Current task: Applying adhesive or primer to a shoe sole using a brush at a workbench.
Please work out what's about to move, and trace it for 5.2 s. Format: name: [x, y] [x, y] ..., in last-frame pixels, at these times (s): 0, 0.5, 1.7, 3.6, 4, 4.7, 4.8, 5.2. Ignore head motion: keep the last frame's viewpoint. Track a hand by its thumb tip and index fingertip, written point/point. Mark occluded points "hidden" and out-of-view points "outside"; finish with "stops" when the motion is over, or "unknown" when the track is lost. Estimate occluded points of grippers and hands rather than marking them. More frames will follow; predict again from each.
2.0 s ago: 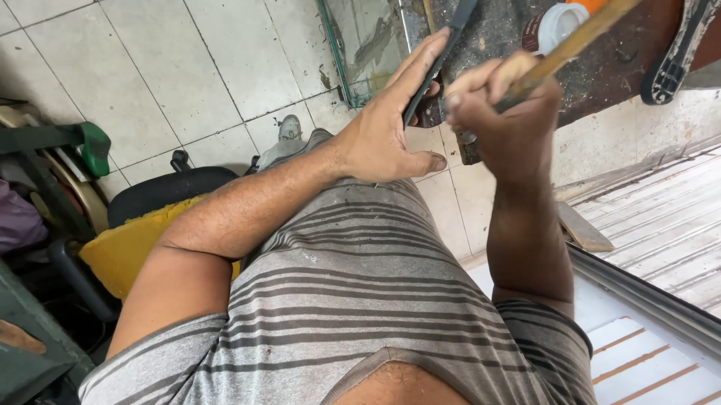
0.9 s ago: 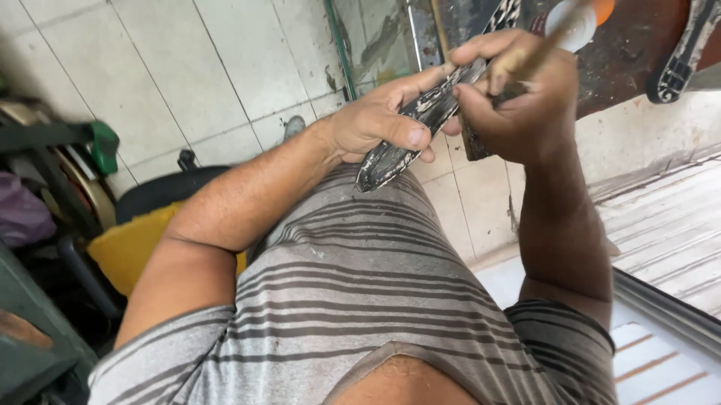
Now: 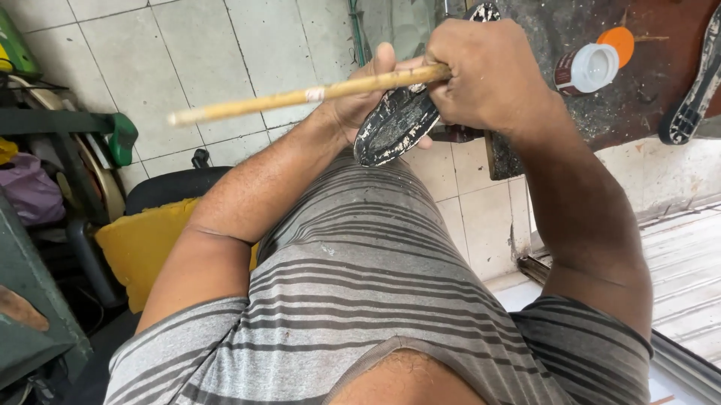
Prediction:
black shoe sole with pale flecks: [417, 99] [405, 75] [444, 51] [446, 101] [452, 101] [481, 80] stops
long wooden-handled brush: [332, 90] [356, 28] [572, 114] hidden [642, 77] outside outside outside
left hand: [388, 51]/[457, 76] [350, 31]/[434, 49] [354, 54]/[455, 27] [403, 73]/[460, 75] [408, 72]/[465, 74] [407, 29]/[484, 71] [403, 39]/[480, 73] [410, 49]/[479, 69]
right hand: [438, 75]/[443, 75] [445, 40]/[459, 42] [496, 57]/[516, 89] unknown

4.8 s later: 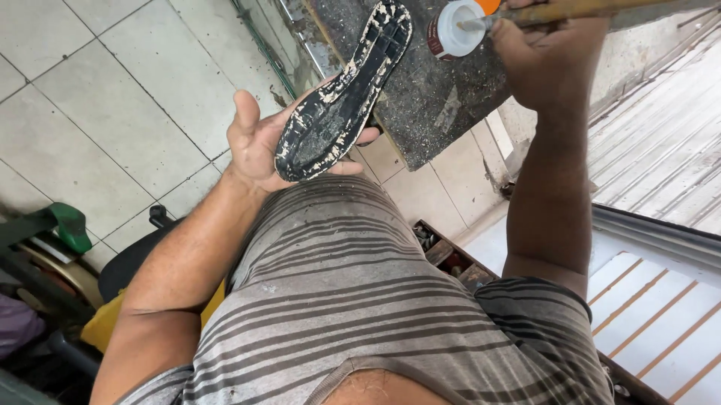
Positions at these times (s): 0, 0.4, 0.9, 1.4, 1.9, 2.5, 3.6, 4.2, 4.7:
black shoe sole with pale flecks: [347, 98] [349, 99] [349, 104] [346, 106] [341, 108] [338, 103] [332, 110] [327, 120] [337, 113]
long wooden-handled brush: [586, 7] [613, 19] [521, 102] [464, 128] [442, 126] [411, 139] [453, 33] [407, 118] [459, 84]
left hand: [237, 95]/[344, 85] [249, 102]/[342, 82] [261, 98]/[346, 84] [268, 98]/[346, 82] [248, 89]/[344, 80] [236, 85]/[353, 83] [226, 109]/[333, 90] [231, 97]/[344, 91] [240, 115]/[340, 86]
right hand: [496, 16]/[512, 19] [547, 16]/[558, 7] [525, 85]/[482, 91] [374, 107]/[387, 108] [362, 106]/[379, 109] [326, 155]/[334, 151] [400, 28]/[398, 50] [334, 102]/[354, 100] [393, 64]/[404, 75]

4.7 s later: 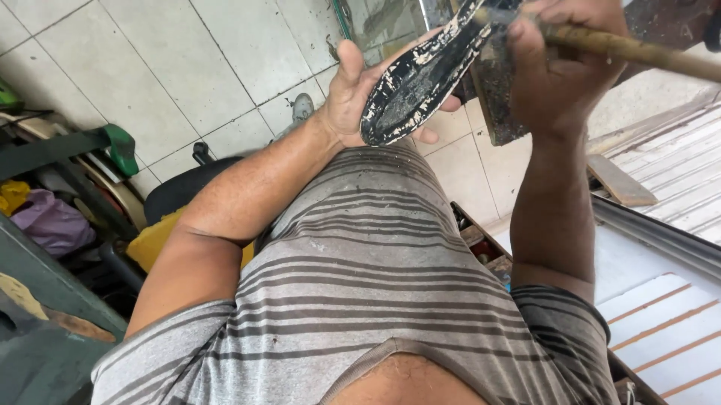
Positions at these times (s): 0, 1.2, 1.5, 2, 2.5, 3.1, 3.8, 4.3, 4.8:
black shoe sole with pale flecks: [439, 63] [451, 32] [452, 16] [455, 4] [454, 18] [447, 23] [441, 11] [446, 25] [447, 14]
long wooden-handled brush: [608, 45] outside outside outside [681, 57] [592, 79] [525, 127] [619, 42] [530, 123]
left hand: [342, 49]/[444, 33] outside/[463, 21] outside outside outside outside outside outside outside
right hand: [528, 11]/[541, 26] outside outside outside outside/[654, 20] [499, 13]/[510, 20] [395, 100]/[409, 97] outside [397, 97]/[410, 86]

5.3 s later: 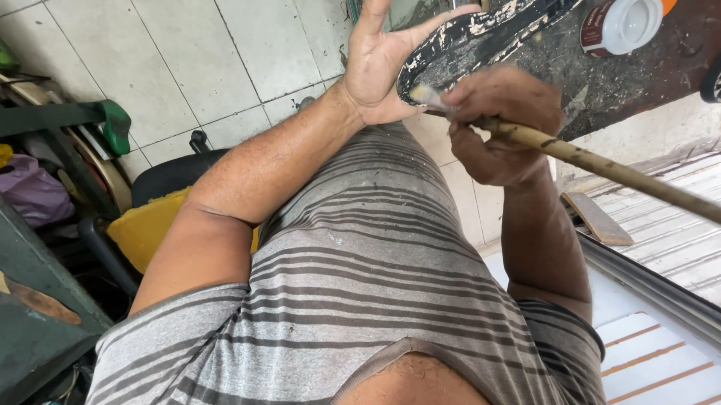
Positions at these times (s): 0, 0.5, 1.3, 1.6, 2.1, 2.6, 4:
black shoe sole with pale flecks: [487, 36] [486, 40] [474, 47] [467, 53] [480, 37] [484, 32] [450, 26]
long wooden-handled brush: [569, 152] [565, 152] [599, 94] [597, 125] [654, 40] [583, 121] outside
left hand: outside/[481, 8] outside/[482, 5] outside/[476, 12] outside/[479, 9] outside/[470, 8] outside/[474, 5] outside
right hand: [459, 113]/[458, 127] [448, 122]/[452, 132] [499, 43]/[507, 58] [498, 42]/[486, 80] outside/[580, 9] [497, 45]/[490, 76] [716, 29]/outside

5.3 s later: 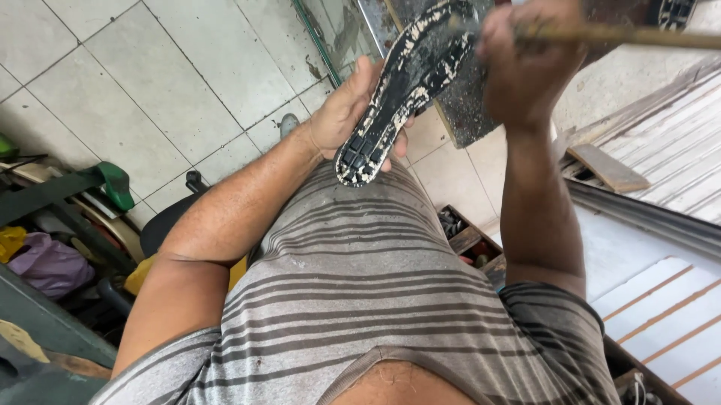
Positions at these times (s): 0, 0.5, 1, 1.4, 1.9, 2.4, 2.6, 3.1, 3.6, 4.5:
black shoe sole with pale flecks: [406, 88] [409, 85] [401, 84] [396, 92] [396, 101] [372, 90] [358, 89] [310, 74] [261, 46] [343, 93]
long wooden-handled brush: [591, 34] [591, 29] [537, 95] [509, 108] [531, 102] [572, 134] [558, 130] [535, 3] [427, 111] [550, 32]
left hand: [359, 63]/[419, 90] [359, 63]/[414, 80] [352, 57]/[420, 69] [357, 61]/[420, 62] [354, 92]/[408, 64] [356, 116]/[382, 30] [333, 121]/[390, 48] [284, 96]/[340, 12] [176, 13]/outside [280, 90]/[373, 51]
right hand: [503, 9]/[487, 45] [497, 9]/[486, 34] [416, 96]/[435, 130] [428, 97]/[448, 98] [459, 67]/[472, 116] [475, 59]/[491, 83] [454, 66]/[461, 113] outside/[422, 19] [315, 92]/[323, 94] [442, 0]/outside

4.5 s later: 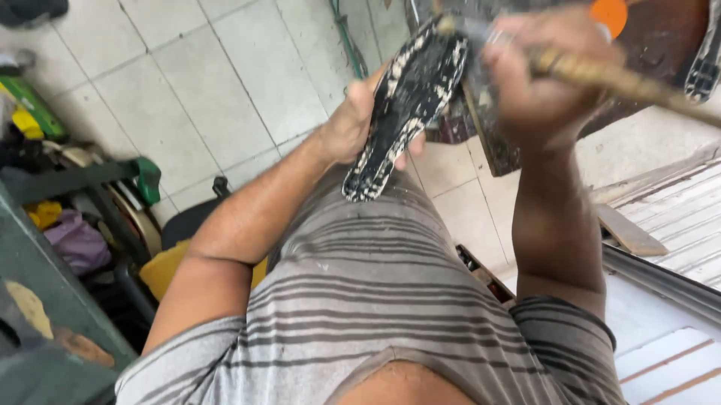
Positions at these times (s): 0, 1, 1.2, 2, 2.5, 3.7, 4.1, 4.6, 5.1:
black shoe sole with pale flecks: [406, 107] [384, 161] [366, 140] outside outside outside outside outside outside
long wooden-handled brush: [591, 74] [509, 203] [489, 166] [259, 57] outside outside hidden hidden outside
left hand: [358, 95]/[433, 77] [346, 181]/[388, 161] [316, 152]/[377, 146] outside outside outside outside outside outside
right hand: [501, 41]/[504, 40] [428, 194]/[441, 213] [412, 162]/[421, 174] [175, 0]/[186, 14] outside outside outside outside outside

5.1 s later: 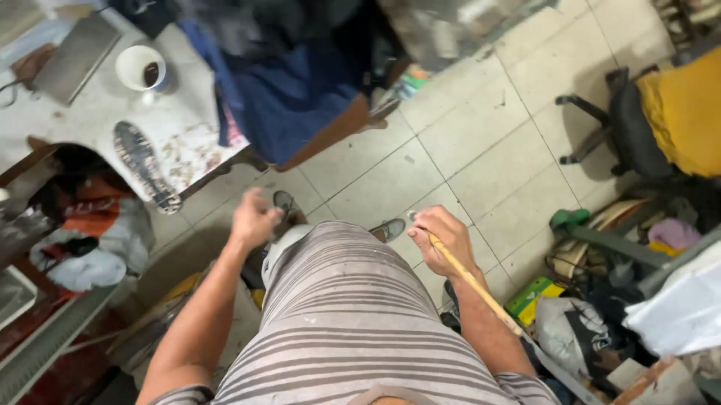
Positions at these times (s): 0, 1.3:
long wooden-handled brush: [466, 277] outside
left hand: [279, 210]/[259, 191] [663, 66]/[652, 54]
right hand: [410, 229]/[414, 230] outside

